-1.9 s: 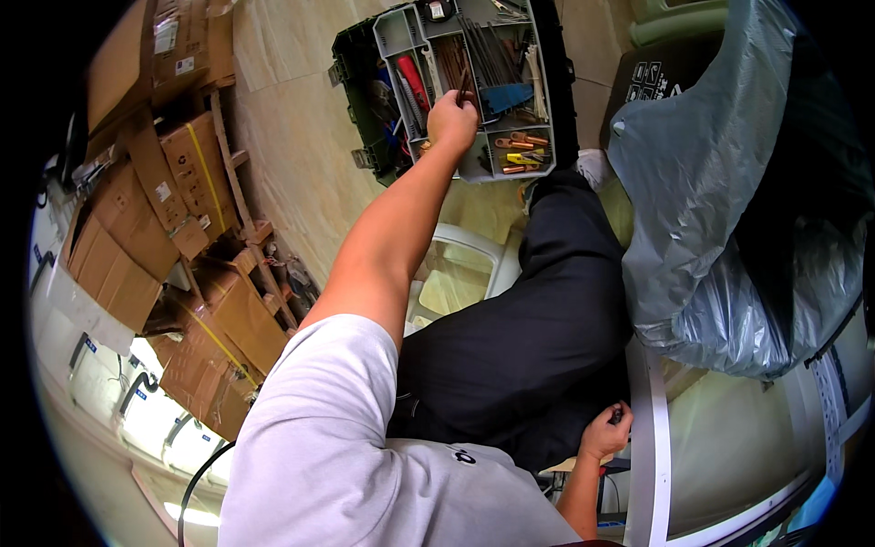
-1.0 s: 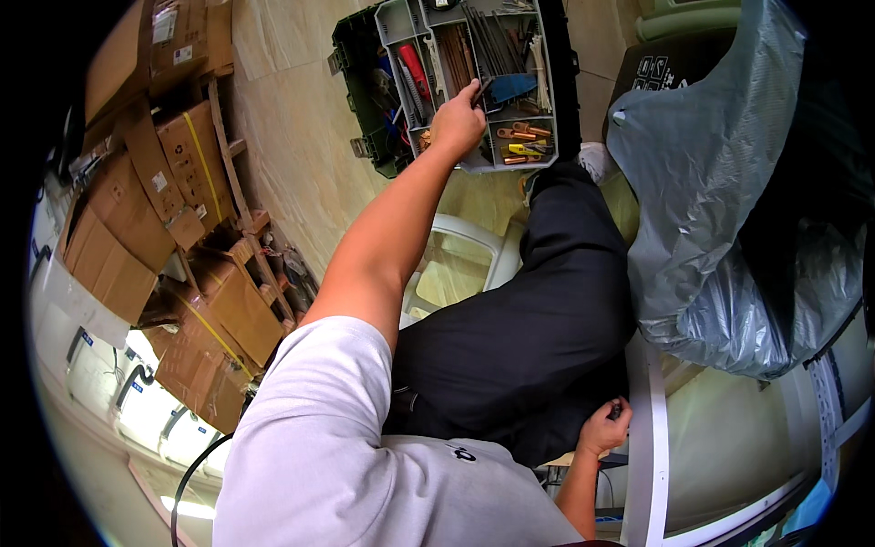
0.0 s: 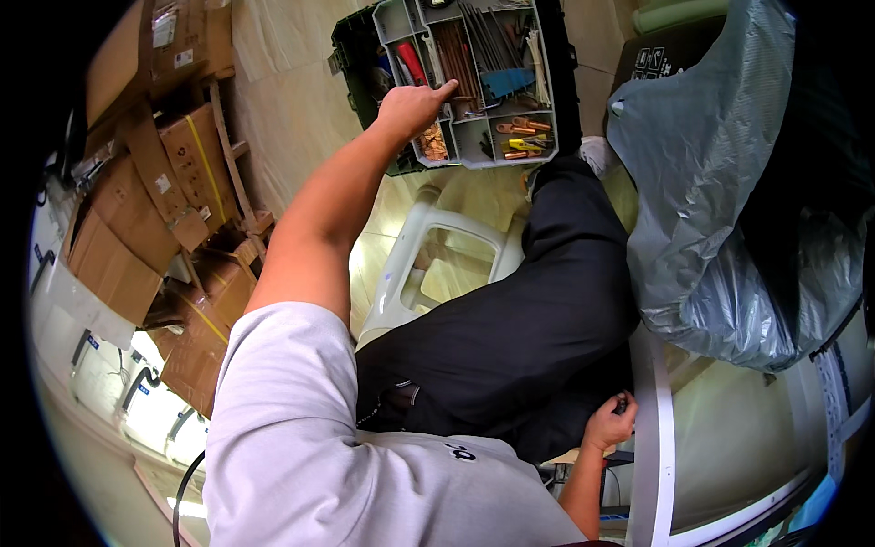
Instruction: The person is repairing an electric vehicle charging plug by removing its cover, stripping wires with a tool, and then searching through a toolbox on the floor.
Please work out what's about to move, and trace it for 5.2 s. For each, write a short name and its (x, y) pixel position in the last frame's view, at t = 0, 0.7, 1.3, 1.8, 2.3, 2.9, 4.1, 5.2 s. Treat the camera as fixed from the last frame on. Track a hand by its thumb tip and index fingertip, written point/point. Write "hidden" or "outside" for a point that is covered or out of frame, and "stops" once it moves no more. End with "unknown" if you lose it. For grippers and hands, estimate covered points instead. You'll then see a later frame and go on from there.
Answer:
small black drill chuck: (621, 405) (621, 403) (620, 404) (622, 402) (623, 403) (621, 404) (620, 384) (555, 425)
bunch of thin rusty metal rods: (455, 55) (455, 55) (455, 55) (455, 55) (458, 74) (455, 76) (412, 169) hidden
left hand: (429, 103)/(460, 78) (442, 103)/(477, 87) (445, 89)/(470, 75) (450, 105)/(457, 90) (475, 93)/(481, 87) (467, 95)/(473, 88) (428, 125)/(439, 124) (466, 104)/(476, 119)
right hand: (622, 394)/(627, 391) (622, 394)/(626, 391) (621, 394)/(626, 391) (623, 394)/(627, 390) (623, 394)/(627, 391) (623, 394)/(627, 391) (621, 380)/(628, 380) (553, 423)/(558, 427)

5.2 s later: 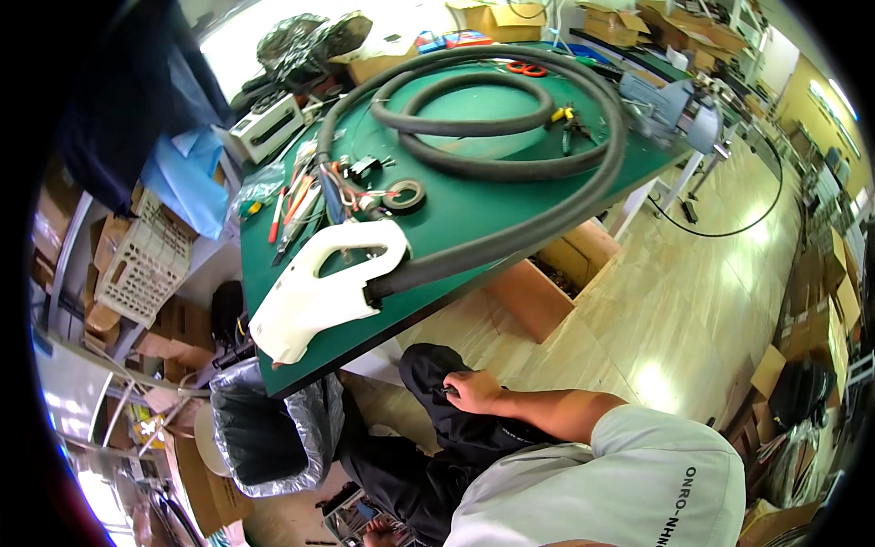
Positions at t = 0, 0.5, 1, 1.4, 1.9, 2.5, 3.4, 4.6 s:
small black drill chuck: (450, 390) (445, 393) (455, 367) (444, 363) (442, 361) (441, 356) (439, 354) (438, 349)
bunch of thin rusty metal rods: hidden hidden (419, 532) (412, 526) (398, 520) (387, 524) (388, 528) (387, 517)
left hand: (367, 526)/(369, 521) (376, 533)/(377, 535) (407, 526)/(408, 531) (407, 520)/(406, 525) (397, 518)/(392, 514) (389, 523)/(386, 523) (386, 527)/(384, 523) (392, 508)/(391, 510)
right hand: (448, 394)/(449, 384) (443, 396)/(444, 387) (445, 373)/(446, 368) (438, 369)/(438, 364) (437, 367)/(438, 361) (439, 361)/(439, 357) (437, 360)/(437, 355) (435, 355)/(435, 349)

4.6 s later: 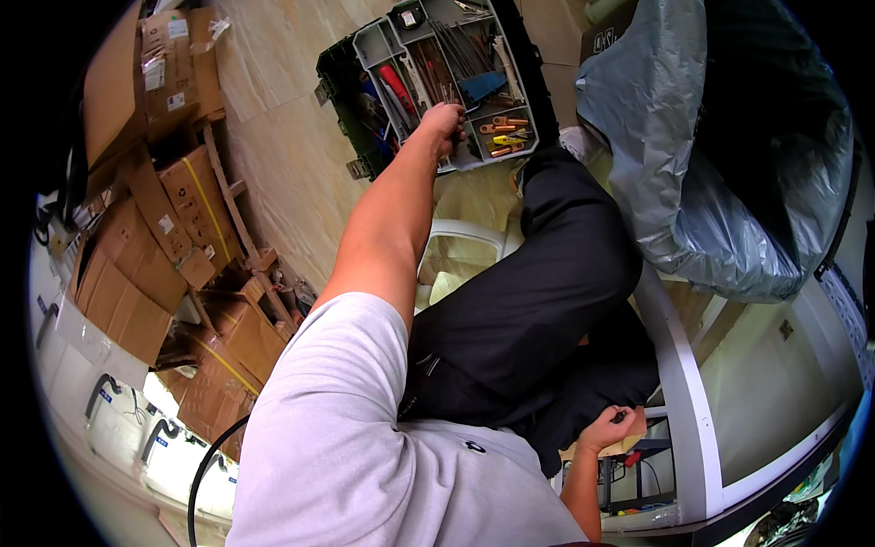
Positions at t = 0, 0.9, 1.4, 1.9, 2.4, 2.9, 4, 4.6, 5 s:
bunch of thin rusty metal rods: (453, 112) (444, 103) (425, 126) (443, 106) (438, 113) (419, 115) (451, 113) (428, 77) (424, 85)
left hand: (463, 110)/(460, 105) (453, 102)/(455, 96) (428, 115)/(431, 108) (454, 108)/(451, 99) (449, 107)/(446, 99) (418, 97)/(422, 92) (452, 96)/(456, 90) (427, 64)/(431, 61) (424, 73)/(425, 71)

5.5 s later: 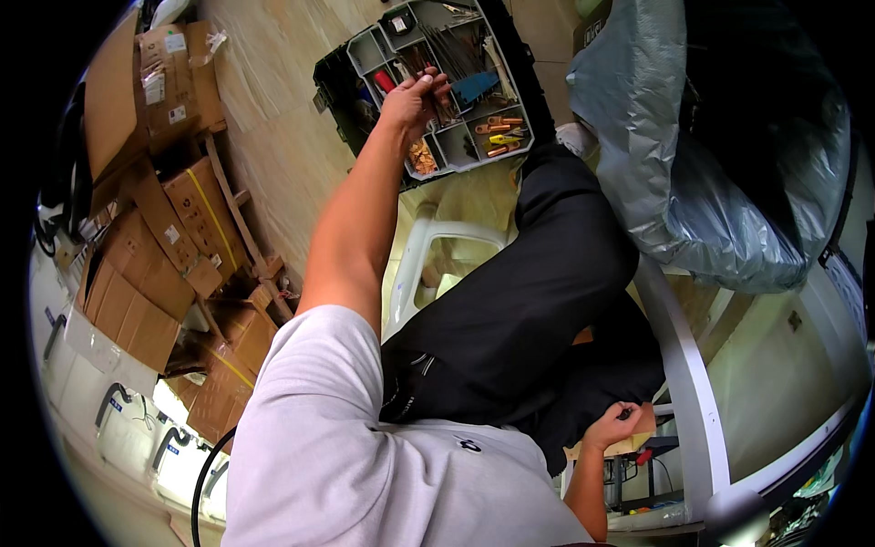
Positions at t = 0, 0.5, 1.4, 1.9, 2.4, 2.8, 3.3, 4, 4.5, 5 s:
small black drill chuck: (623, 414) (626, 418) (581, 531) outside outside outside outside outside outside outside
bunch of thin rusty metal rods: (431, 90) (527, 269) outside outside outside outside outside outside (501, 272) (435, 138)
long thin metal rod: hidden (544, 282) (604, 542) outside outside outside outside outside outside outside
left hand: (428, 75)/(436, 71) (530, 313)/(582, 301) outside outside outside outside outside outside (523, 281)/(535, 287) (434, 125)/(434, 124)
right hand: (623, 403)/(625, 405) (622, 401)/(624, 391) (583, 532)/(585, 521) (585, 546)/(592, 542) outside outside outside outside outside/(588, 546) outside

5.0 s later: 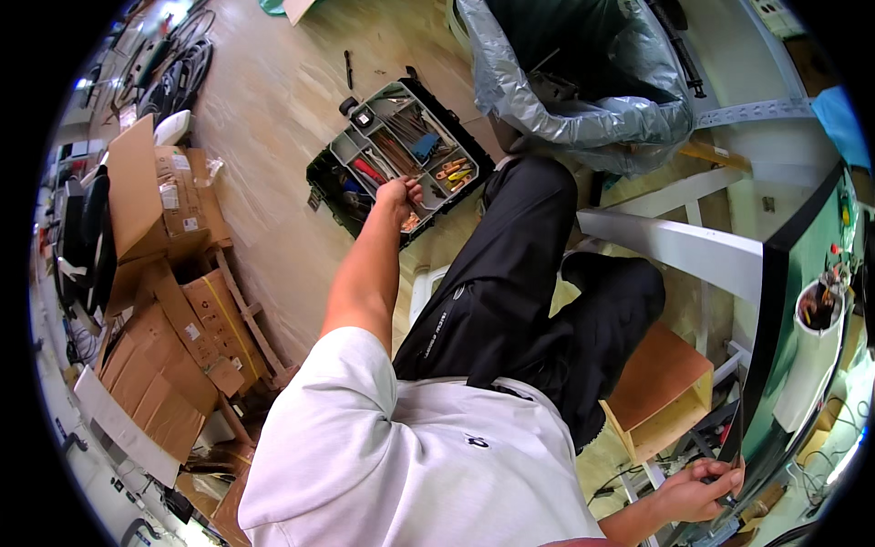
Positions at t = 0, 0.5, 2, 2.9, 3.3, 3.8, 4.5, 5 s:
small black drill chuck: (716, 490) (746, 471) hidden outside outside outside (205, 453) (155, 161)
bunch of thin rusty metal rods: (407, 191) (393, 154) hidden hidden hidden hidden hidden hidden
long thin metal rod: (740, 431) (743, 371) hidden outside outside outside (217, 546) (79, 387)
left hand: (404, 180)/(404, 178) (373, 177)/(376, 183) unknown
right hand: (746, 472)/(740, 455) (764, 436)/(755, 419) unknown

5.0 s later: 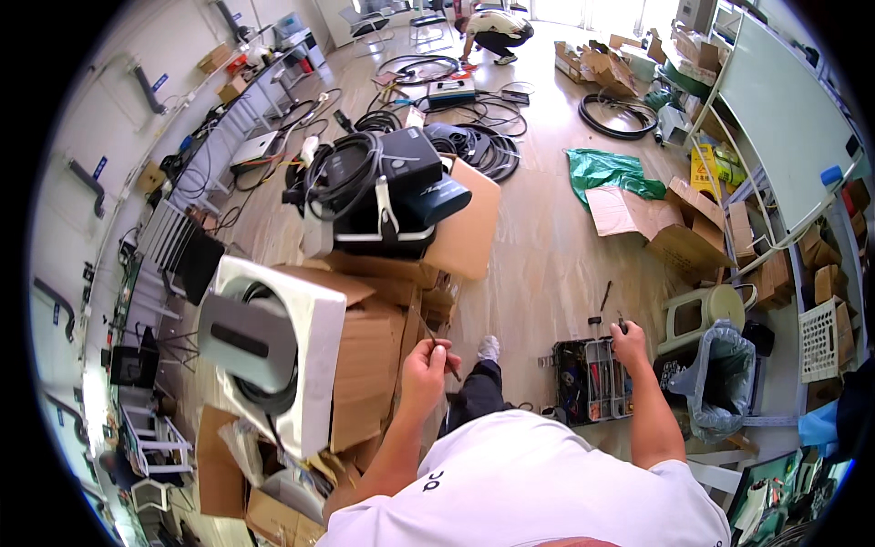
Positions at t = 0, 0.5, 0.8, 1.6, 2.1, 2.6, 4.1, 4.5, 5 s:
long thin metal rod: (440, 350) (506, 144) (482, 187) (499, 76) (504, 53) (508, 35) (614, 92) hidden hidden
left hand: (440, 342)/(449, 341) (508, 151)/(507, 160) (486, 186)/(483, 196) (502, 75)/(502, 81) (519, 94)/(523, 96) (511, 33)/(512, 38) (611, 88)/(610, 91) (634, 114)/(633, 116) (627, 162)/(627, 160)
right hand: (613, 326)/(616, 334) (626, 349)/(629, 361) (657, 196)/(660, 204) (628, 127)/(633, 131) (599, 33)/(602, 38) (605, 57)/(611, 58) (524, 51)/(524, 50) (506, 92)/(511, 88) (507, 162)/(508, 161)

